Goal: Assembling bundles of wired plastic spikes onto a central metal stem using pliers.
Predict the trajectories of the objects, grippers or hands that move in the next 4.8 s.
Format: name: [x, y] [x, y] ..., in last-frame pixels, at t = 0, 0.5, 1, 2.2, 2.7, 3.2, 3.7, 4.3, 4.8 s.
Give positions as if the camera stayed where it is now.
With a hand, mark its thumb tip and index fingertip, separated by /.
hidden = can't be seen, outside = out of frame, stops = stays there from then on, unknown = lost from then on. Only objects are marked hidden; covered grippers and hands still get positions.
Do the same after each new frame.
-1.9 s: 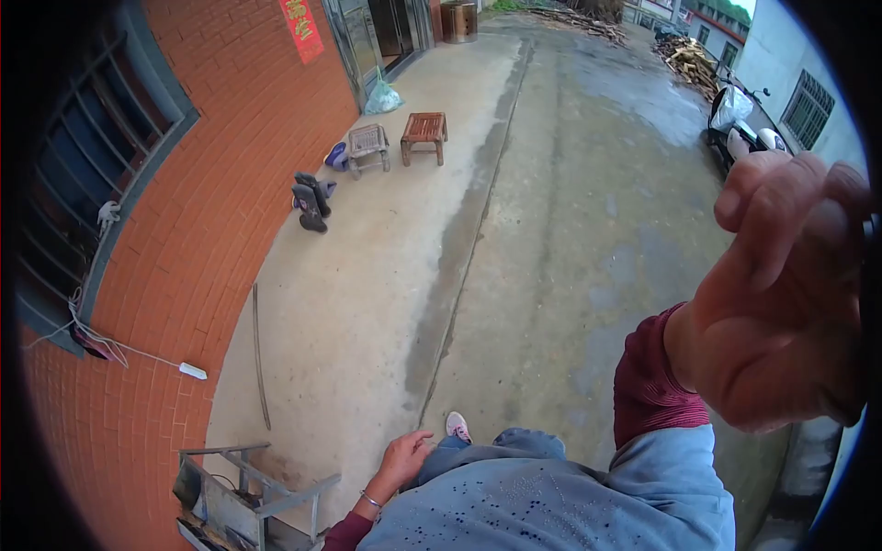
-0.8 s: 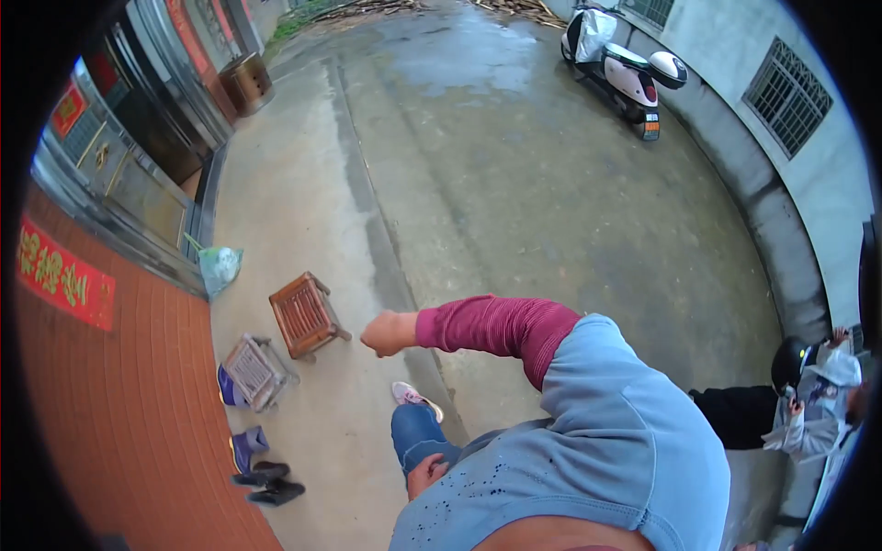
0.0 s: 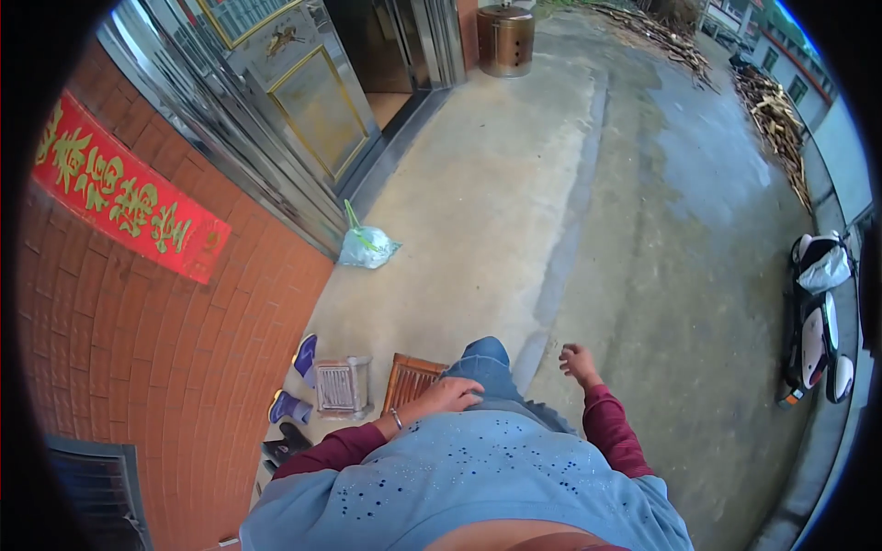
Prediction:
left hand: [488, 406]/[492, 395] [504, 224]/[508, 223] [491, 121]/[495, 126] [382, 36]/[383, 40] [331, 77]/[333, 81] [327, 71]/[328, 77] [344, 69]/[341, 76] [306, 105]/[308, 102] [274, 135]/[277, 137]
right hand: [572, 363]/[570, 359] [578, 289]/[575, 293] [549, 150]/[547, 156] [374, 62]/[376, 64] [373, 86]/[375, 88] [322, 84]/[325, 87] [269, 89]/[270, 94] [212, 103]/[211, 105] [257, 123]/[260, 125]

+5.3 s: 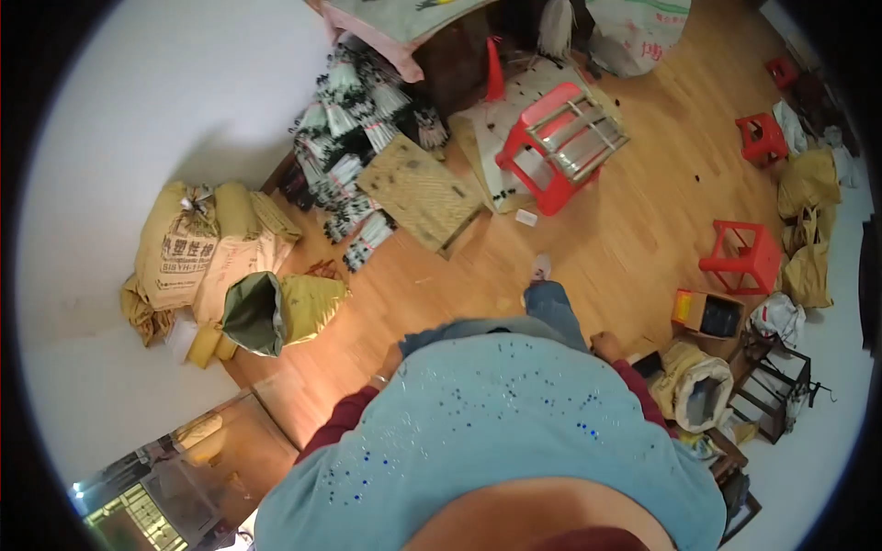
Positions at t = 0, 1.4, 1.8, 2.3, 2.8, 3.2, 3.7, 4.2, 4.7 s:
left hand: [426, 356]/[429, 358] outside outside outside outside outside outside outside outside
right hand: [598, 337]/[598, 346] outside outside outside outside outside outside outside outside

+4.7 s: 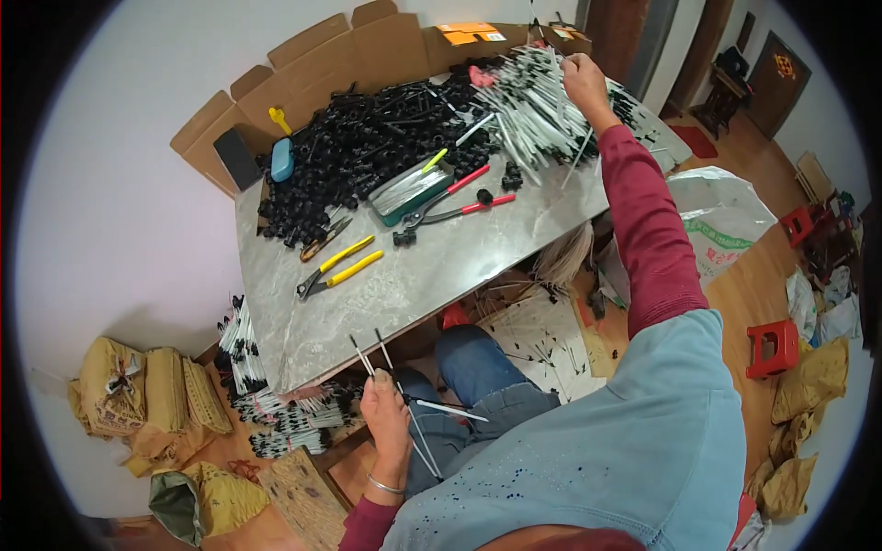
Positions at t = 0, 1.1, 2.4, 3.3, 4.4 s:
bundle of white rods with black tips: [400, 402] [418, 397] [402, 384] [466, 368] [441, 404]
white woven sack with green and red print: [710, 227] [710, 227] [710, 227] [664, 312] [620, 314]
hinged white rod with black tips: [554, 58] [528, 339] hidden hidden hidden
left hand: [385, 388]/[403, 403] [394, 374]/[410, 353] [389, 378]/[412, 376] [462, 355]/[475, 352] [436, 403]/[459, 391]
right hand: [571, 70]/[576, 70] [534, 323]/[521, 320] [574, 92]/[579, 93] [639, 302]/[653, 264] [534, 416]/[534, 411]

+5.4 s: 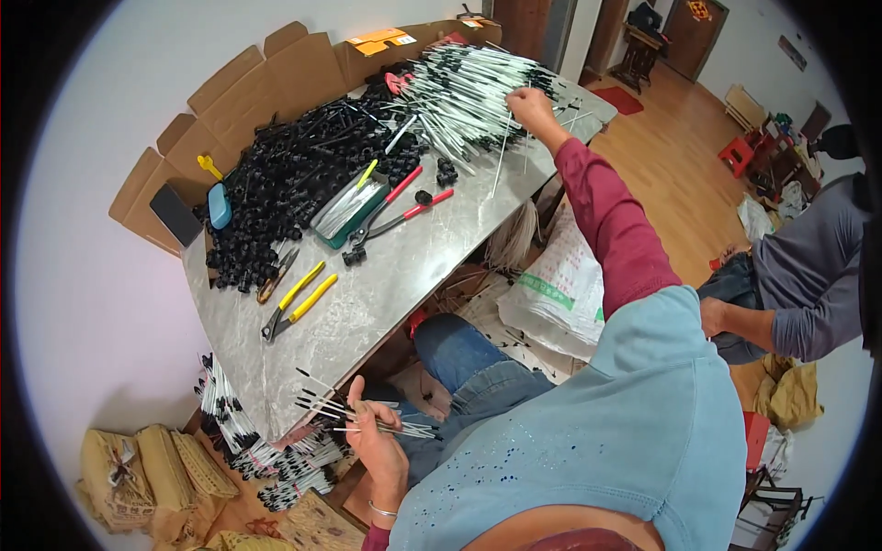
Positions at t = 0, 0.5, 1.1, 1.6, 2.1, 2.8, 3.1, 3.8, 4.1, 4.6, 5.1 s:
bundle of white rods with black tips: [361, 416] [397, 392] [392, 453] [452, 407] [429, 401] [390, 429] [359, 447] [350, 436] [350, 433] [361, 415] [390, 397]
hinged white rod with black tips: hidden hidden hidden hidden hidden hidden hidden [484, 55] [579, 129] [411, 390] [433, 405]
left hand: [367, 416]/[370, 393] [398, 395]/[404, 372] [392, 449]/[393, 430] [456, 408]/[467, 383] [440, 413]/[444, 383] [410, 432]/[413, 404] [370, 446]/[370, 420] [360, 434]/[363, 411] [355, 426]/[361, 402] [358, 408]/[364, 379] [388, 374]/[395, 367]
right hand: [521, 103]/[518, 106] [577, 264]/[575, 271] [228, 255]/[222, 223] [576, 407]/[578, 404] [557, 397]/[557, 393] [547, 350]/[547, 351] [478, 162]/[480, 163] [485, 49]/[493, 53] [618, 107]/[594, 116] [416, 396]/[415, 399] [424, 399]/[426, 399]

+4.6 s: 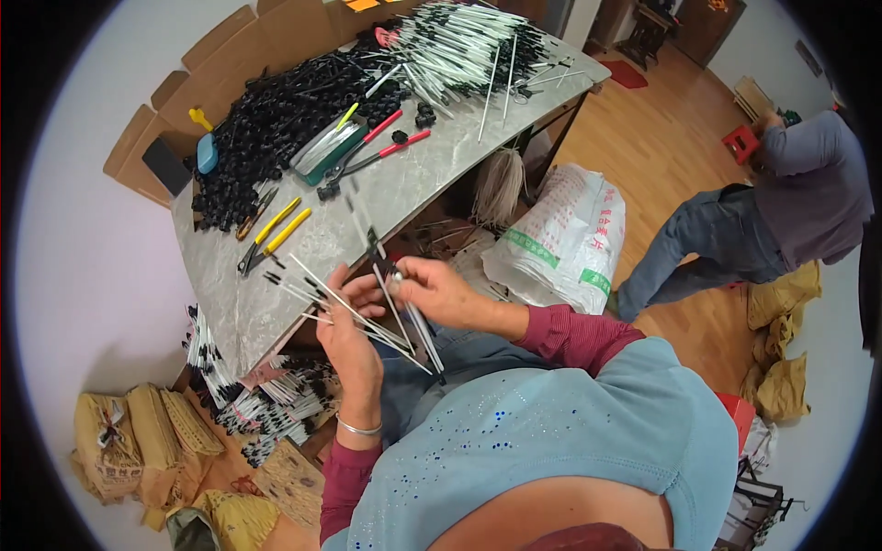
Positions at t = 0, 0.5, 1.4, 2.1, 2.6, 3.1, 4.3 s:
bundle of white rods with black tips: [347, 315] [378, 301] [361, 336] [344, 315] [342, 316] [364, 317] [316, 278]
hinged white rod with black tips: [400, 292] [421, 313] hidden hidden hidden hidden hidden
hinged white rod with black tips: hidden hidden hidden [415, 270] [453, 199] hidden hidden
left hand: [344, 304]/[354, 281] [377, 274]/[386, 272] [345, 312]/[370, 299] [329, 295]/[355, 282] [362, 306]/[389, 310] [358, 302]/[390, 306] [291, 258]/[303, 230]
right hand: [403, 297]/[402, 303] [412, 304]/[414, 307] outside [417, 236]/[410, 257] [482, 137]/[461, 144] [395, 166]/[395, 170] [450, 315]/[441, 333]

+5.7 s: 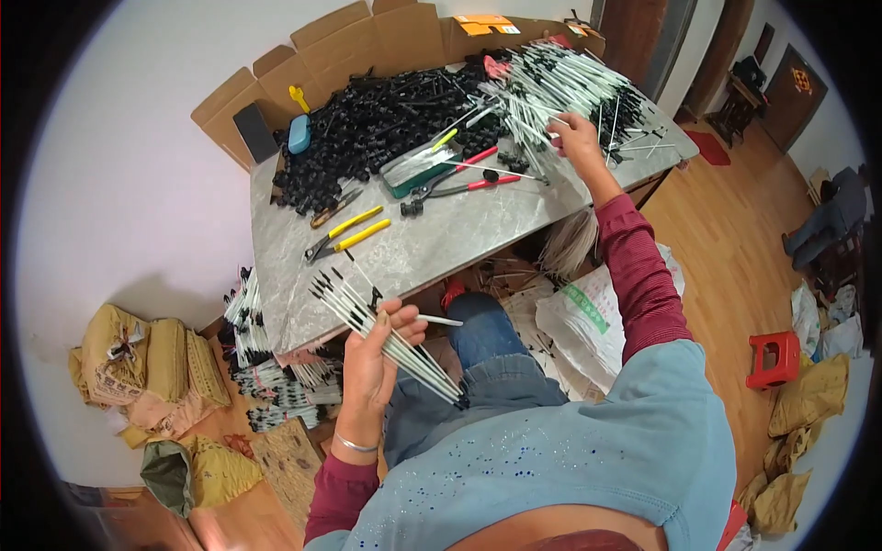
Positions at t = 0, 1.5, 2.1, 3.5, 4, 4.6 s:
bundle of white rods with black tips: [389, 340] [376, 319] [375, 337] [395, 343] [407, 338] [489, 333]
yellow-handled pliers: [346, 234] [346, 234] [346, 234] [368, 236] [409, 214] [519, 203]
left hand: [393, 328]/[408, 319] [380, 290]/[394, 283] [364, 325]/[383, 333] [419, 330]/[431, 311] [434, 331]/[446, 314] [505, 341]/[511, 331]
right hand: [561, 134]/[556, 131] [417, 295]/[424, 283] [536, 173]/[550, 172] [395, 248]/[384, 232] [396, 260]/[387, 245] [477, 293]/[455, 291]

